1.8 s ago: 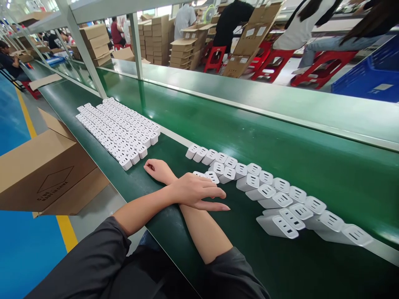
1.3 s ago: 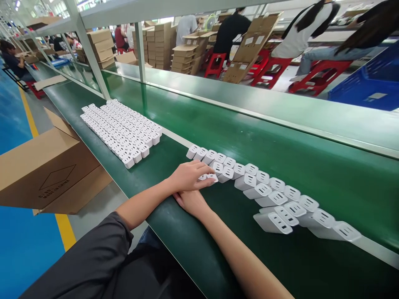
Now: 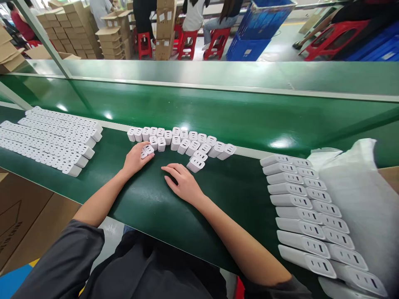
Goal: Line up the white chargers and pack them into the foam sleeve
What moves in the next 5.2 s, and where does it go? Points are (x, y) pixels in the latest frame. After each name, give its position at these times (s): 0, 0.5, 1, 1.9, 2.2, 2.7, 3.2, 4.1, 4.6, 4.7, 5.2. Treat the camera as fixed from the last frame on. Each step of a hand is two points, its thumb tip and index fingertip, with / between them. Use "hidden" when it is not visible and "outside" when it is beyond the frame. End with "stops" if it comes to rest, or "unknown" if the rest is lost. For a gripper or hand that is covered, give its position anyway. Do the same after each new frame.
row of six white chargers: (147, 152) (139, 151) (157, 174) (174, 181) (183, 181) (174, 183) (169, 180) (167, 181) (170, 185) stops
left hand: (152, 154)/(149, 143) (143, 155)/(142, 139) (153, 178)/(163, 162) (168, 187)/(174, 171) (170, 187)/(178, 175) (169, 187)/(170, 172) (163, 186)/(166, 170) (165, 189)/(165, 173) (169, 194)/(170, 176) stops
right hand: (167, 176)/(161, 170) (153, 153)/(150, 145) (171, 185)/(166, 187) (200, 177)/(192, 169) (205, 188)/(189, 178) (196, 189)/(174, 180) (170, 193)/(167, 169) (169, 190)/(169, 172) (173, 193)/(173, 175) stops

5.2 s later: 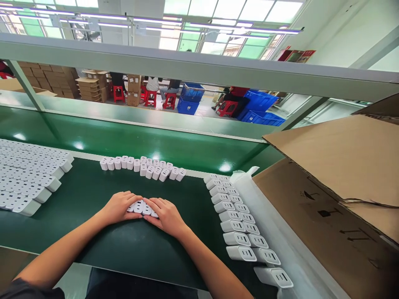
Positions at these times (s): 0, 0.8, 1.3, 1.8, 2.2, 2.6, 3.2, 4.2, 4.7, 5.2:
row of six white chargers: (142, 208) (146, 205) (146, 205) (146, 207) (146, 207) (145, 207) (148, 205) (149, 205) (148, 202) (143, 202)
left hand: (141, 215)/(142, 200) (143, 217)/(144, 195) (143, 217)/(145, 195) (143, 217)/(145, 195) (143, 217)/(145, 196) (143, 215)/(145, 196) (142, 213)/(145, 193) (142, 212)/(145, 194) (135, 193)/(141, 185) (129, 182)/(136, 180)
right hand: (144, 216)/(143, 200) (149, 214)/(149, 195) (149, 213)/(148, 199) (150, 212)/(148, 199) (150, 211)/(149, 199) (149, 212)/(148, 200) (151, 214)/(153, 195) (158, 219)/(158, 202) (154, 222)/(151, 201) (152, 222)/(149, 203)

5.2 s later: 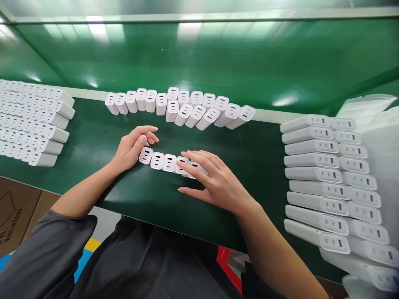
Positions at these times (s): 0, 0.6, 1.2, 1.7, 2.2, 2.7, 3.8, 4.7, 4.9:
row of six white chargers: (168, 163) (170, 163) (176, 164) (178, 164) (175, 164) (175, 170) (138, 148) (77, 131) (85, 130)
left hand: (144, 136)/(156, 131) (145, 135)/(156, 131) (158, 157)/(162, 136) (165, 177)/(168, 149) (167, 174)/(169, 152) (167, 179)/(171, 154) (146, 153)/(149, 132) (63, 120)/(65, 106) (68, 115)/(63, 105)
right hand: (180, 185)/(178, 164) (183, 179)/(181, 158) (185, 176)/(188, 150) (188, 177)/(192, 146) (185, 175)/(185, 156) (180, 179)/(175, 156) (142, 152)/(142, 137) (77, 121)/(73, 110) (99, 129)/(104, 119)

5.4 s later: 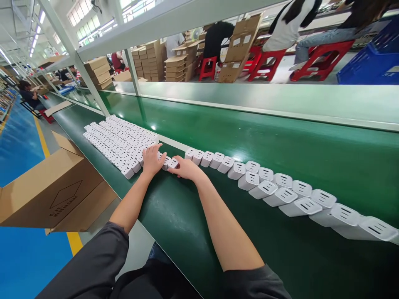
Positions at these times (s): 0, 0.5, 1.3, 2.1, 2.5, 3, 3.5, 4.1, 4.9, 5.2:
row of six white chargers: (166, 162) (158, 156) (155, 153) (151, 155) (146, 153) stops
white charger: (189, 154) (189, 154) (189, 154) (186, 158) (185, 160) (186, 161) (184, 163) (196, 165) (203, 181) (224, 216)
pair of white chargers: (202, 158) (202, 158) (202, 158) (202, 158) (201, 160) (200, 164) (198, 165) (208, 171) (216, 187) (243, 225)
pair of white chargers: (221, 162) (221, 162) (221, 162) (221, 162) (221, 162) (220, 168) (219, 174) (224, 185) (236, 194) (275, 246)
left hand: (163, 153)/(162, 145) (162, 153)/(160, 143) (153, 153)/(149, 137) (154, 150)/(151, 142) (180, 167)/(180, 151) (192, 170)/(196, 152) (186, 171)/(193, 155) (209, 171)/(213, 161) (215, 192)/(220, 179) (240, 231)/(247, 216)
right hand: (169, 170)/(172, 161) (165, 168)/(165, 150) (163, 166)/(161, 154) (176, 158)/(174, 148) (184, 164)/(185, 149) (217, 172)/(203, 155) (243, 179)/(217, 162) (226, 189)/(215, 170) (232, 204)/(229, 180) (263, 252)/(256, 225)

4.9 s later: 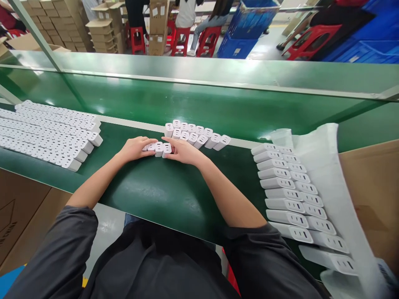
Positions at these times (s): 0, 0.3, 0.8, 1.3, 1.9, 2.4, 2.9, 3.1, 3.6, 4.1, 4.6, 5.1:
white charger: (145, 148) (163, 166) (158, 165) (159, 166) (159, 165) (158, 165) (158, 165) (158, 165) (158, 165) (158, 166) (157, 166) (163, 166)
pair of white chargers: (155, 149) (174, 167) (170, 168) (171, 169) (171, 169) (171, 169) (176, 163) (181, 160) (202, 158) (204, 158) (210, 161) (214, 172)
pair of white chargers: (168, 149) (189, 170) (188, 174) (189, 177) (189, 175) (189, 173) (194, 173) stops
left hand: (155, 152)/(156, 142) (172, 171)/(175, 160) (165, 182)/(176, 153) (168, 178)/(175, 159) (167, 180)/(176, 156) (165, 180)/(173, 157) (166, 179)/(174, 154) (166, 178)/(175, 152) (166, 178)/(175, 153) (165, 178)/(174, 153) (164, 177)/(172, 154) (166, 173)/(178, 150)
right hand: (166, 156)/(162, 140) (184, 177)/(179, 163) (183, 185)/(182, 160) (180, 182)/(177, 163) (179, 183)/(180, 161) (178, 184)/(177, 166) (171, 183)/(172, 167) (175, 179)/(177, 162) (204, 165)/(203, 159) (204, 162)/(202, 153) (210, 163)/(205, 151) (211, 177)/(215, 166)

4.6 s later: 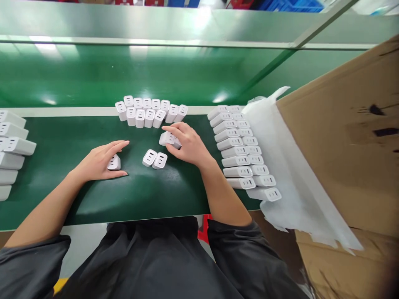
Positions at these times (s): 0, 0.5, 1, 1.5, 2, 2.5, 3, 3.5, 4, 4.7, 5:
pair of white chargers: (170, 140) (175, 150) (248, 198) (252, 188) (262, 194) (250, 193) stops
pair of white chargers: (155, 159) (155, 159) (155, 159) (155, 159) (155, 159) (155, 159) (133, 161) (131, 161) (129, 162) (129, 161) (121, 162)
left hand: (126, 172)/(128, 143) (126, 167)/(131, 139) (125, 166)/(130, 137) (125, 164)/(128, 137) (124, 164)/(127, 137) (124, 170)/(125, 138) (124, 170)/(127, 142) (126, 172)/(129, 146) (122, 173)/(125, 143) (128, 174)/(130, 148) (128, 166)/(129, 153)
right hand: (169, 142)/(163, 130) (173, 156)/(175, 144) (239, 194)/(263, 185) (242, 180)/(261, 174) (246, 188)/(294, 187) (177, 177)/(184, 153) (134, 172)/(129, 146) (136, 170)/(130, 153) (133, 172)/(129, 149) (133, 171)/(129, 145) (143, 158)/(134, 140)

